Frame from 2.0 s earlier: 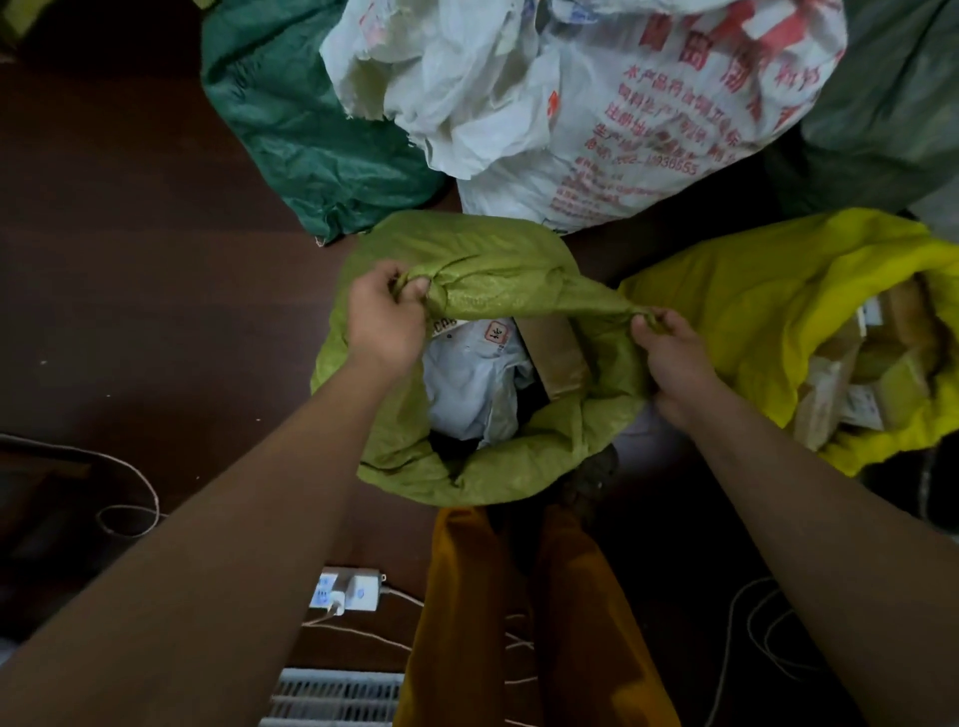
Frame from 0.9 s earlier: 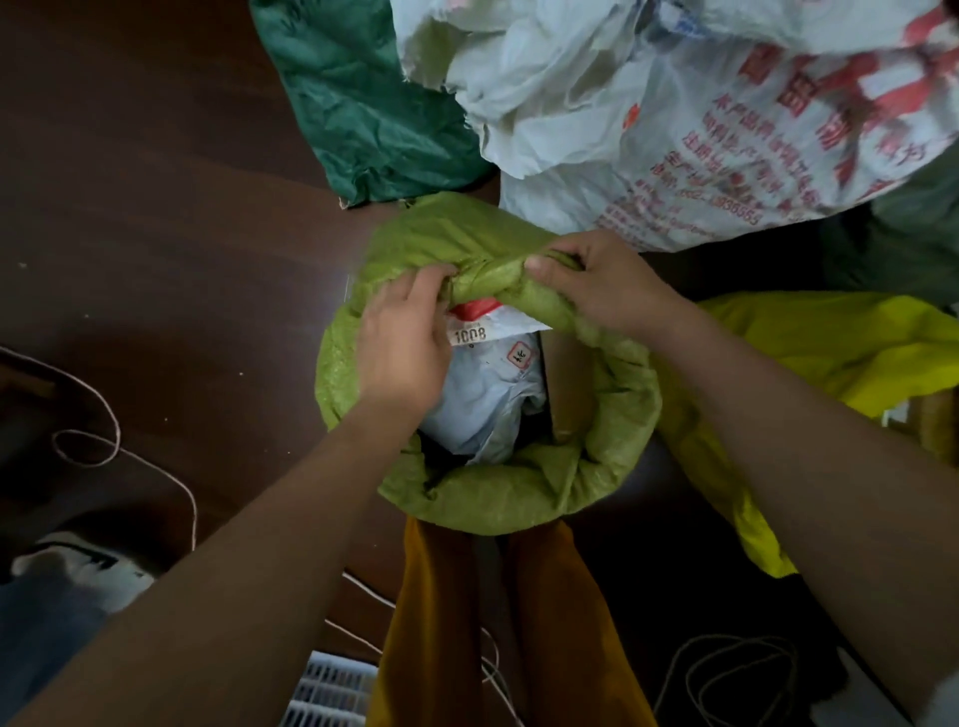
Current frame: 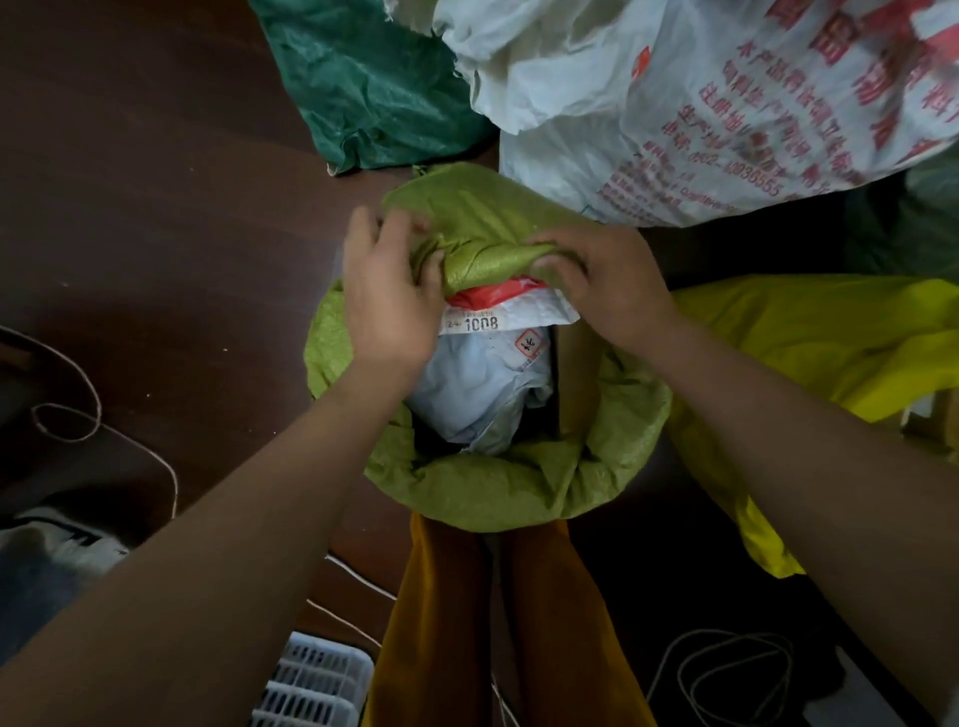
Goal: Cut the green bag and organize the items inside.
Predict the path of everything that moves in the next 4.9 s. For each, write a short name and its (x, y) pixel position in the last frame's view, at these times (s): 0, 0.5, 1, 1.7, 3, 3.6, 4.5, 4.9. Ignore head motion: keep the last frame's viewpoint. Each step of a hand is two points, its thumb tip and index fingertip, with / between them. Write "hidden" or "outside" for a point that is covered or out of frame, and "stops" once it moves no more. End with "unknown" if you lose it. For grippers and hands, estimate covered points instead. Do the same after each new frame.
olive green woven sack of parcels: (489, 357) (488, 364) (502, 363) (502, 371) (481, 365) (442, 384) (462, 373) (466, 369)
left hand: (427, 256)/(425, 233) (445, 251)/(447, 270) (446, 238)/(455, 258) (478, 307)/(466, 257) (428, 280)/(385, 266) (351, 271)/(386, 215) (420, 259)/(416, 257) (421, 255)/(422, 256)
right hand: (544, 253)/(530, 238) (542, 238)/(550, 238) (519, 304)/(521, 257) (582, 242)/(570, 255) (481, 254)/(473, 246) (496, 285)/(480, 296) (591, 287)/(591, 281) (579, 281)/(587, 238)

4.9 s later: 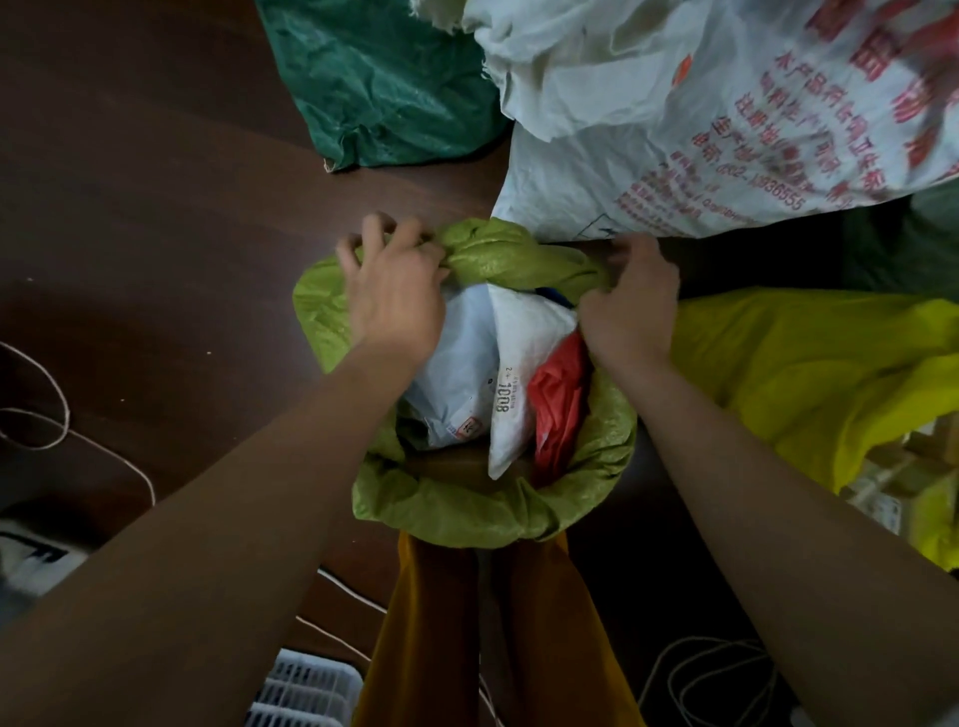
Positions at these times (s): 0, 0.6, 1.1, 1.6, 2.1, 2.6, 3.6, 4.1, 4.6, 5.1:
olive green woven sack of parcels: (479, 384) (482, 396) (488, 401) (492, 406) (495, 403) (461, 361) (455, 370) (475, 373) (440, 369) (474, 382)
left hand: (436, 264)/(435, 264) (444, 251)/(443, 241) (446, 267)/(446, 282) (463, 279)/(424, 258) (426, 305)/(423, 287) (428, 226)/(421, 238) (372, 280)/(391, 259) (418, 309)/(385, 281) (358, 230)/(372, 236) (444, 242)/(453, 254)
right hand: (600, 296)/(607, 251) (505, 245)/(509, 253) (520, 238)/(525, 236) (514, 256)/(511, 261) (574, 262)/(560, 276) (581, 302)/(589, 261) (492, 262)/(497, 278) (548, 247)/(535, 284) (543, 289)/(522, 304) (503, 296)/(513, 238)

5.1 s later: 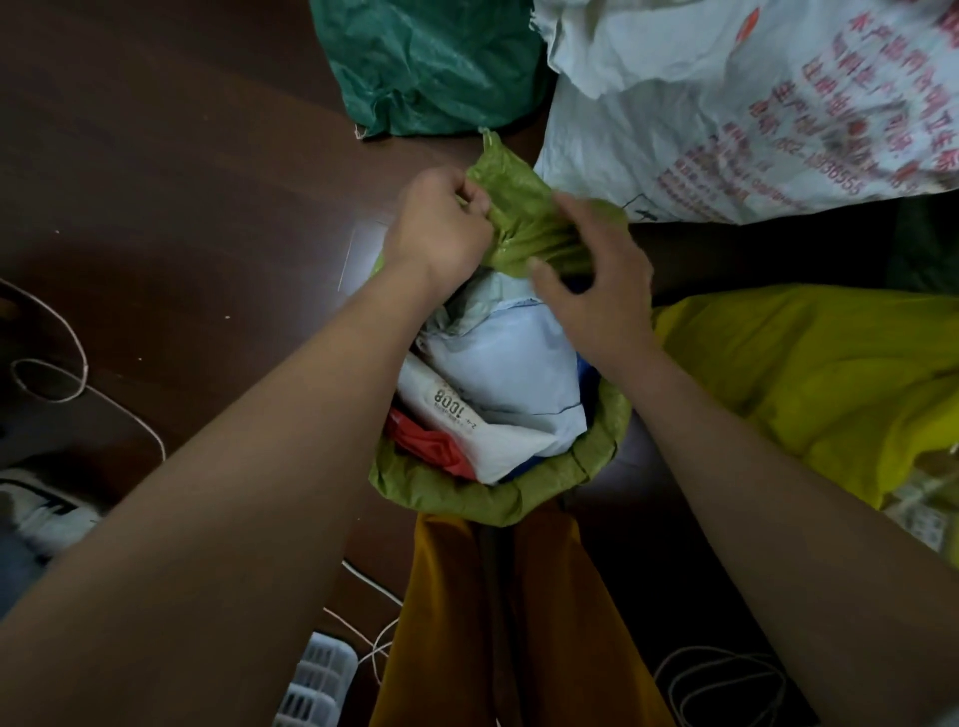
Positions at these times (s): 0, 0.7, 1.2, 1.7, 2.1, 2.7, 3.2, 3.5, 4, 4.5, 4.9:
olive green woven sack of parcels: (498, 352) (513, 376) (532, 381) (549, 381) (520, 367) (523, 346) (514, 356) (477, 369) (480, 357) (481, 351) (451, 343)
left hand: (476, 202)/(486, 214) (449, 249)/(453, 261) (485, 240)/(481, 249) (469, 328)/(442, 308) (427, 221)/(439, 244) (456, 208)/(424, 217) (408, 319)/(402, 305) (372, 248)/(393, 251) (430, 290)/(372, 245) (351, 299)/(369, 253) (316, 322)/(316, 291)
right hand: (536, 261)/(550, 202) (570, 253)/(572, 289) (531, 283)/(533, 215) (541, 251)/(549, 255) (579, 217)/(606, 277) (596, 210)/(567, 201) (566, 208)/(564, 189) (606, 271)/(589, 286) (621, 276)/(619, 272) (602, 377)/(636, 341) (560, 313)/(605, 271)

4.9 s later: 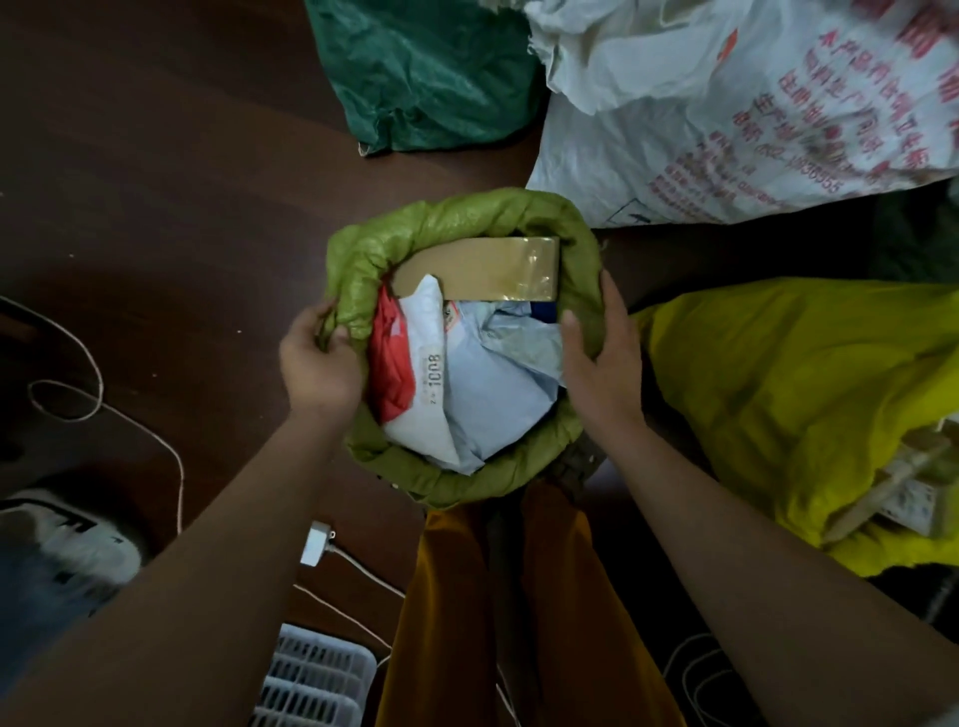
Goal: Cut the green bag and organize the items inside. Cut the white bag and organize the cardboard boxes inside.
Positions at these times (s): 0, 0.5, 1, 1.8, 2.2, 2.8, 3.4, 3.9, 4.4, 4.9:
olive green woven sack of parcels: (468, 345) (455, 333) (317, 282) outside outside outside outside outside stops
left hand: (337, 331)/(335, 301) (303, 320)/(303, 295) (28, 255)/(31, 219) outside outside outside outside outside outside outside
right hand: (567, 313)/(607, 272) (569, 334)/(585, 282) (445, 244)/(445, 165) outside outside outside outside outside outside outside

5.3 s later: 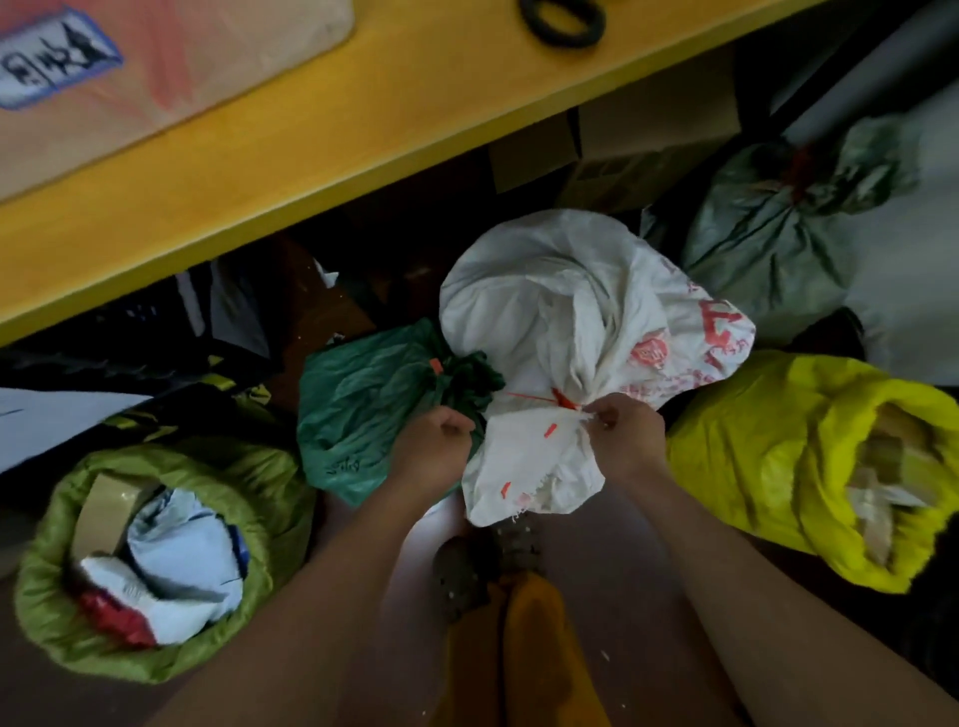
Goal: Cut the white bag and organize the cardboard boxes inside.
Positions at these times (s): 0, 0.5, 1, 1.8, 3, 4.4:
white woven sack with red print: (577, 348) (577, 346) (568, 337) (578, 353) (598, 328) (591, 342)
red zip tie seal: (563, 400) (563, 400) (563, 400) (601, 394) (677, 293) (619, 277)
left hand: (458, 435)/(477, 428) (567, 425)/(530, 420) (571, 420)/(547, 404) (598, 391)/(603, 387) (765, 337)/(736, 206) (696, 336)/(671, 245)
right hand: (599, 422)/(584, 413) (545, 476)/(544, 470) (635, 426)/(615, 424) (623, 446)/(645, 380) (709, 340)/(767, 250) (667, 346)/(698, 292)

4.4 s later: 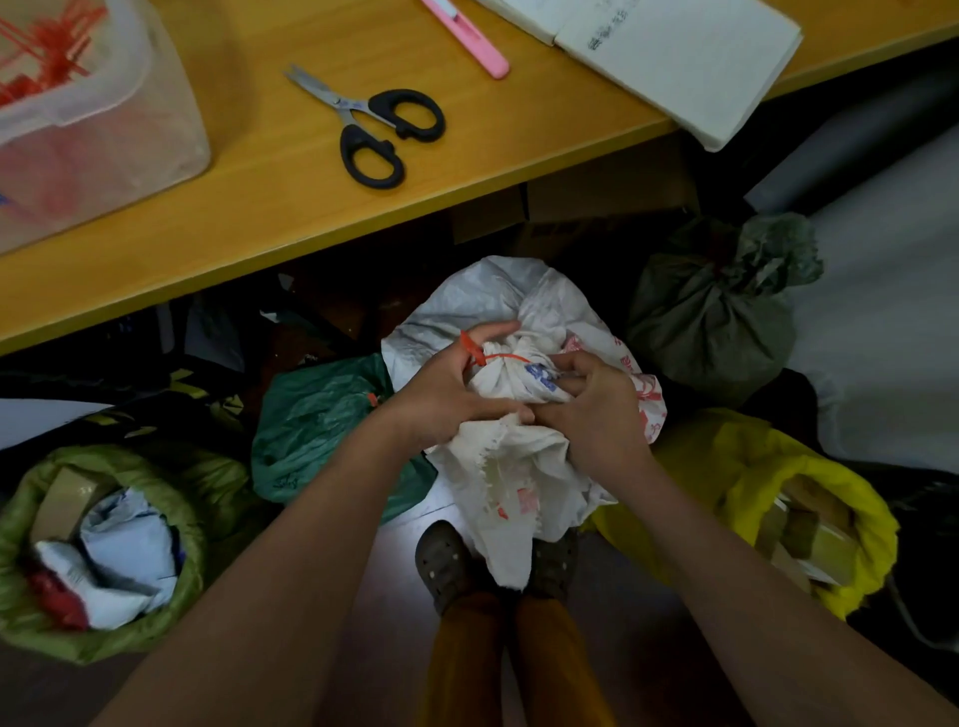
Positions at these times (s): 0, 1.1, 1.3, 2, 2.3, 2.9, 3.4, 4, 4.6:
white woven sack with red print: (521, 390) (503, 402) (510, 398) (527, 390) (525, 385) (519, 379) (519, 374) (515, 377) (512, 382)
black-handled scissors: (364, 120) (380, 127) (427, 190) (554, 383) (551, 400) (546, 395) (539, 397) (524, 409) (530, 434)
red zip tie seal: (475, 351) (447, 373) (449, 373) (465, 367) (463, 359) (461, 357) (470, 354) (452, 349) (449, 358)
left hand: (525, 411)/(521, 328) (502, 412)/(481, 350) (505, 413)/(484, 351) (508, 402)/(495, 354) (507, 393)/(490, 350) (505, 387)/(485, 341) (499, 380)/(494, 332) (465, 347)/(459, 363) (462, 361)/(457, 373)
right hand: (518, 414)/(546, 369) (378, 141)/(415, 124) (430, 219)/(463, 218) (552, 388)/(547, 419) (555, 401)/(557, 421) (549, 387)/(558, 407) (532, 389)/(535, 425) (500, 410)/(528, 448) (503, 447)/(520, 472)

